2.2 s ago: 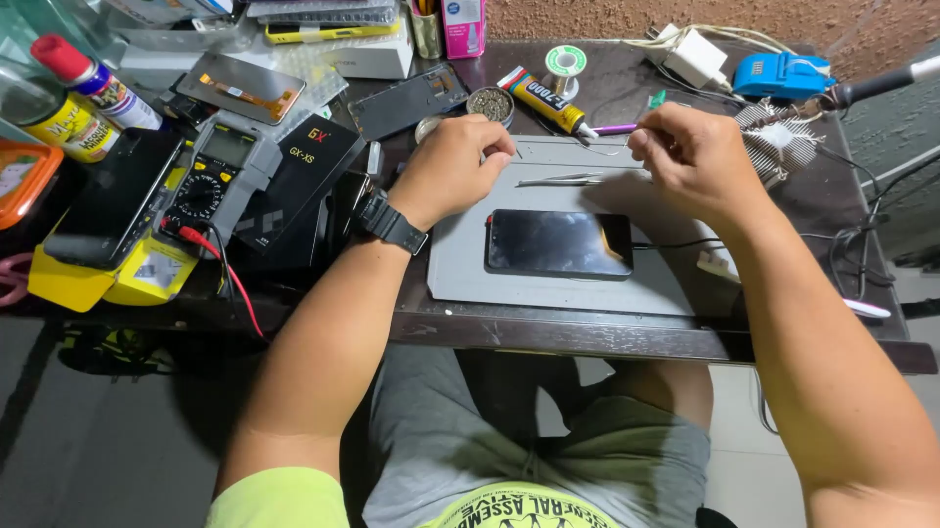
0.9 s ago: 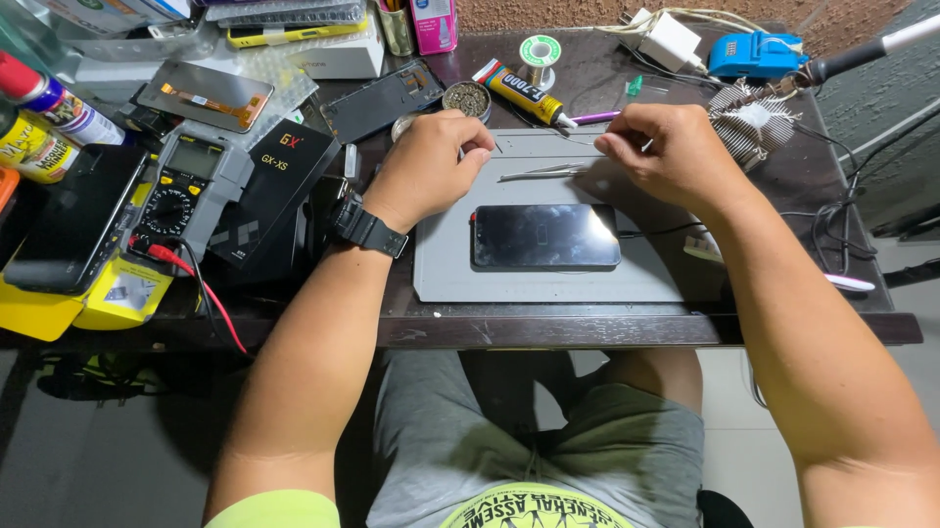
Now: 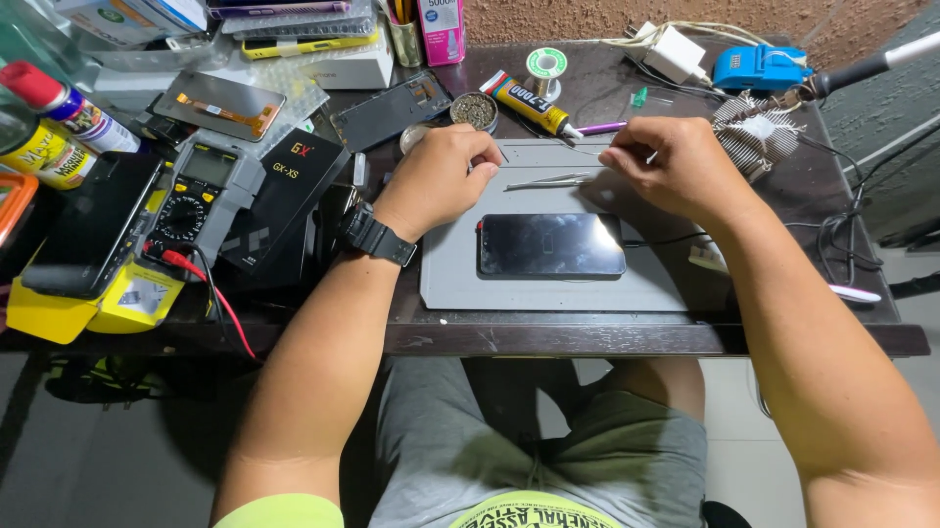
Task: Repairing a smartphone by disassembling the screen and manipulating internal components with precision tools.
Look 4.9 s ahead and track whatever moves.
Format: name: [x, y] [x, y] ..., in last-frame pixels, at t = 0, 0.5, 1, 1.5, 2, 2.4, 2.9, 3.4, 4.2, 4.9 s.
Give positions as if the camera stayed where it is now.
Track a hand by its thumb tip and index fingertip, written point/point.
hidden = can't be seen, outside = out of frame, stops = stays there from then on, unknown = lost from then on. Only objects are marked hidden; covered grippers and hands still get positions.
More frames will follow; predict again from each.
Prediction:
left hand: [490, 166]/[496, 168] [490, 168]/[495, 169] [491, 169]/[496, 171] [491, 172]/[498, 173] [493, 170]/[498, 172] [492, 171]/[496, 172] [495, 172]/[495, 174] [463, 146]/[467, 150] [458, 143]/[462, 147] [439, 129]/[443, 133]
right hand: [611, 156]/[613, 157] [609, 157]/[612, 155] [606, 161]/[610, 160] [604, 162]/[606, 161] [604, 161]/[608, 160] [605, 163]/[607, 160] [582, 180]/[573, 171] [576, 272]/[552, 214] [574, 278]/[558, 209] [581, 254]/[561, 208]

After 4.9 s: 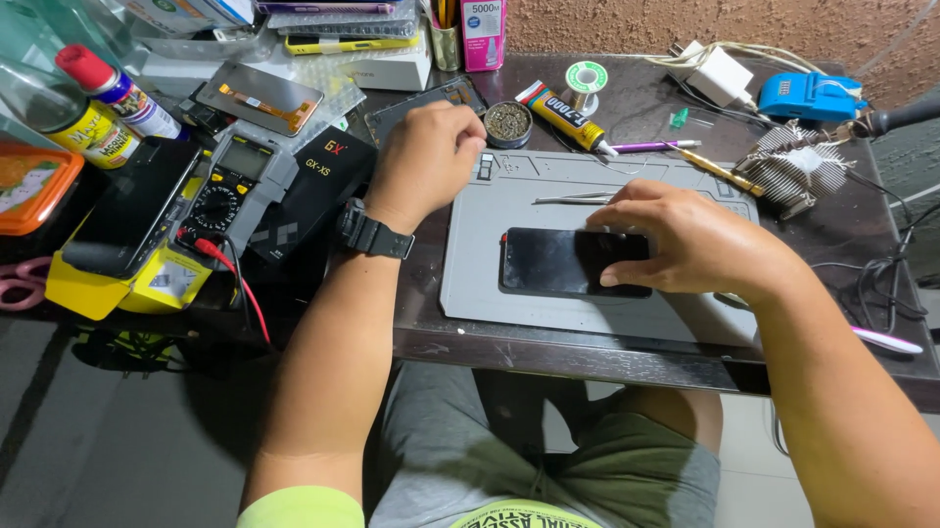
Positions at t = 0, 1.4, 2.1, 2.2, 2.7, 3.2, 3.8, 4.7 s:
black smartphone: [576, 263] [575, 265] [573, 265] [574, 266] [569, 267] [559, 270] [612, 252] [654, 257]
black phone back cover with orange flex cable: [419, 106] [433, 108] [436, 106] [435, 105] [467, 108] [453, 243] [485, 274] [478, 270]
left hand: [472, 142]/[475, 146] [401, 138]/[419, 145] [406, 132]/[420, 141] [407, 134]/[421, 141] [428, 137]/[441, 153] [432, 285]/[426, 300] [447, 303]/[458, 316] [465, 305]/[468, 312]
right hand: [607, 281]/[590, 231] [606, 233]/[604, 216] [604, 235]/[603, 218] [604, 236]/[603, 218] [587, 285]/[572, 225] [575, 305]/[567, 236] [624, 273]/[625, 237] [503, 284]/[516, 279]

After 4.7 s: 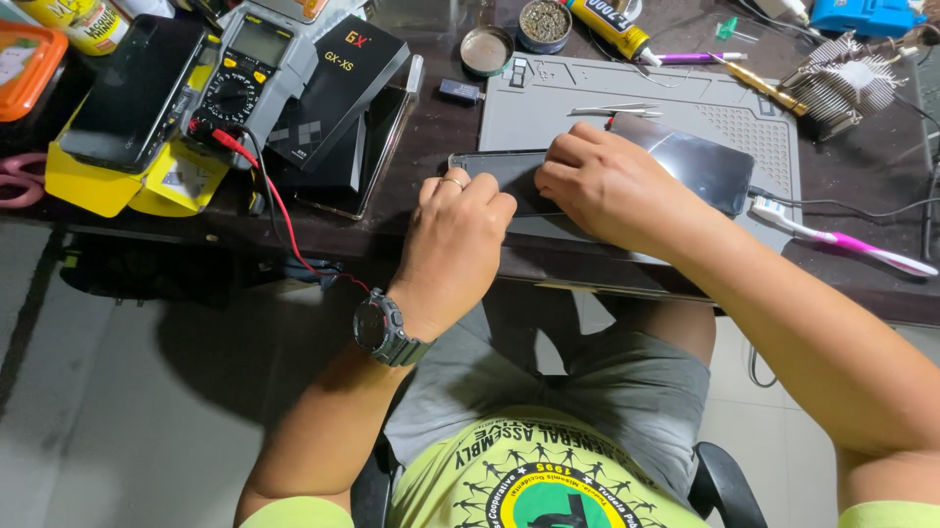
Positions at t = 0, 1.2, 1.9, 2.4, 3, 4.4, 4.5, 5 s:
metal tweezers: [614, 110] [614, 110] [614, 110] [614, 110] [614, 110] [642, 160] [641, 164] [647, 170]
tiny phone component: hidden [591, 177] [611, 186] [609, 190] [571, 160] [575, 175] stops
left hand: [498, 214]/[499, 222] [575, 166]/[583, 176] [604, 176]/[610, 181] [604, 184]/[608, 183] [566, 160]/[573, 169] [560, 160]/[571, 163] [562, 160]/[573, 162] [570, 161]/[580, 163]
right hand: [538, 193]/[551, 189] [616, 173]/[606, 165] [616, 188]/[607, 185] [614, 189]/[605, 193] [626, 139]/[622, 133] [630, 165]/[643, 149] [628, 165]/[641, 154] [628, 164]/[645, 157]

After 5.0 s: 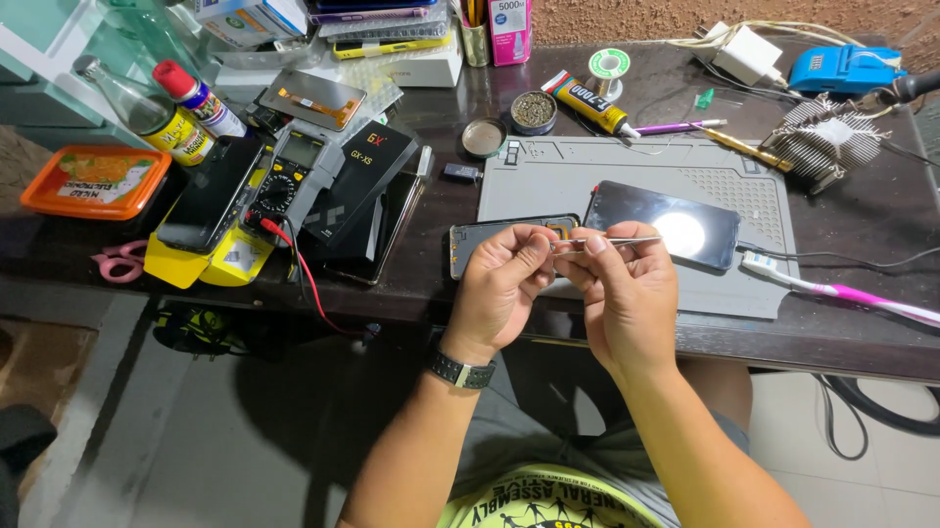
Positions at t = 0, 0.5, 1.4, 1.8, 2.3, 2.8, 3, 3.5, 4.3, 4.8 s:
metal tweezers: [613, 241] [611, 242] [603, 246] [575, 234] [601, 225] [617, 260] [633, 288] [608, 303] [627, 281] [705, 76]
tiny phone component: [554, 243] [552, 244] [545, 240] [517, 226] [527, 267] [538, 312] [543, 331] [552, 336] [563, 307] [631, 105]
left hand: [545, 235]/[557, 235] [544, 237]/[554, 237] [535, 227]/[544, 231] [506, 216]/[513, 218] [504, 216]/[511, 215] [488, 218]/[506, 225] [555, 283]/[559, 284] [552, 340]/[551, 324] [560, 305]/[564, 305] [625, 107]/[631, 96]
right hand: [596, 236]/[613, 228] [595, 238]/[612, 231] [587, 239]/[606, 233] [554, 228]/[572, 221] [598, 219]/[608, 215] [594, 269]/[602, 256] [614, 299]/[616, 281] [587, 313]/[593, 296] [599, 284]/[605, 273] [673, 87]/[702, 70]

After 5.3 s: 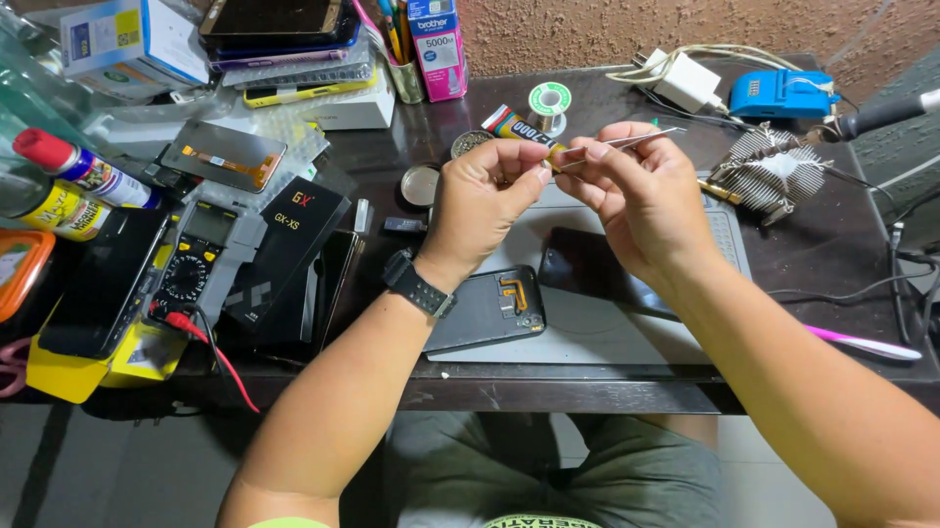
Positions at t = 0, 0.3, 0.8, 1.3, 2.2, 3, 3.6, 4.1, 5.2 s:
metal tweezers: [620, 144] [609, 151] [603, 156] [602, 158] [604, 162] [608, 159] [612, 157] [607, 158] [601, 161]
tiny phone component: [548, 166] [549, 168] [548, 177] [547, 179] [549, 185] [548, 181] [547, 177] stops
left hand: [549, 170]/[548, 154] [551, 177]/[548, 149] [554, 186]/[547, 160] [555, 188]/[548, 162] [554, 192]/[547, 169] [551, 188]/[545, 167] [550, 186]/[544, 161] [549, 187]/[542, 164] [536, 172]/[530, 158]
right hand: [590, 146]/[610, 137] [582, 153]/[594, 141] [572, 160]/[585, 144] [572, 160]/[585, 146] [574, 166]/[588, 152] [575, 163]/[591, 150] [580, 159]/[594, 147] [576, 160]/[587, 146] [569, 170]/[583, 155]

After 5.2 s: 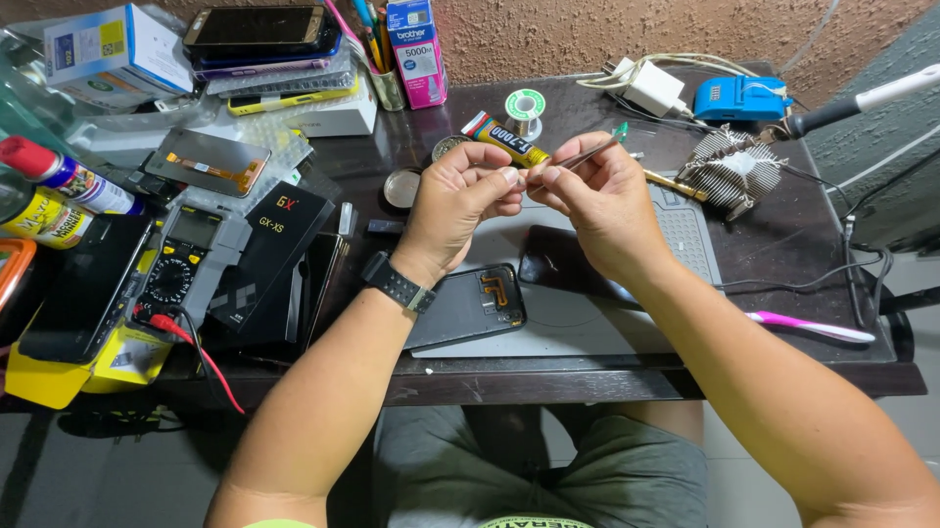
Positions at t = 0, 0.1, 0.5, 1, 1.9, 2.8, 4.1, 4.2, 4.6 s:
right hand: [545, 167]/[557, 153] [545, 166]/[558, 153] [543, 167]/[556, 154] [556, 155]/[567, 141] [556, 154]/[567, 139] [543, 160]/[557, 143] [539, 167]/[549, 152] [542, 164]/[552, 149] [564, 146]/[568, 137]

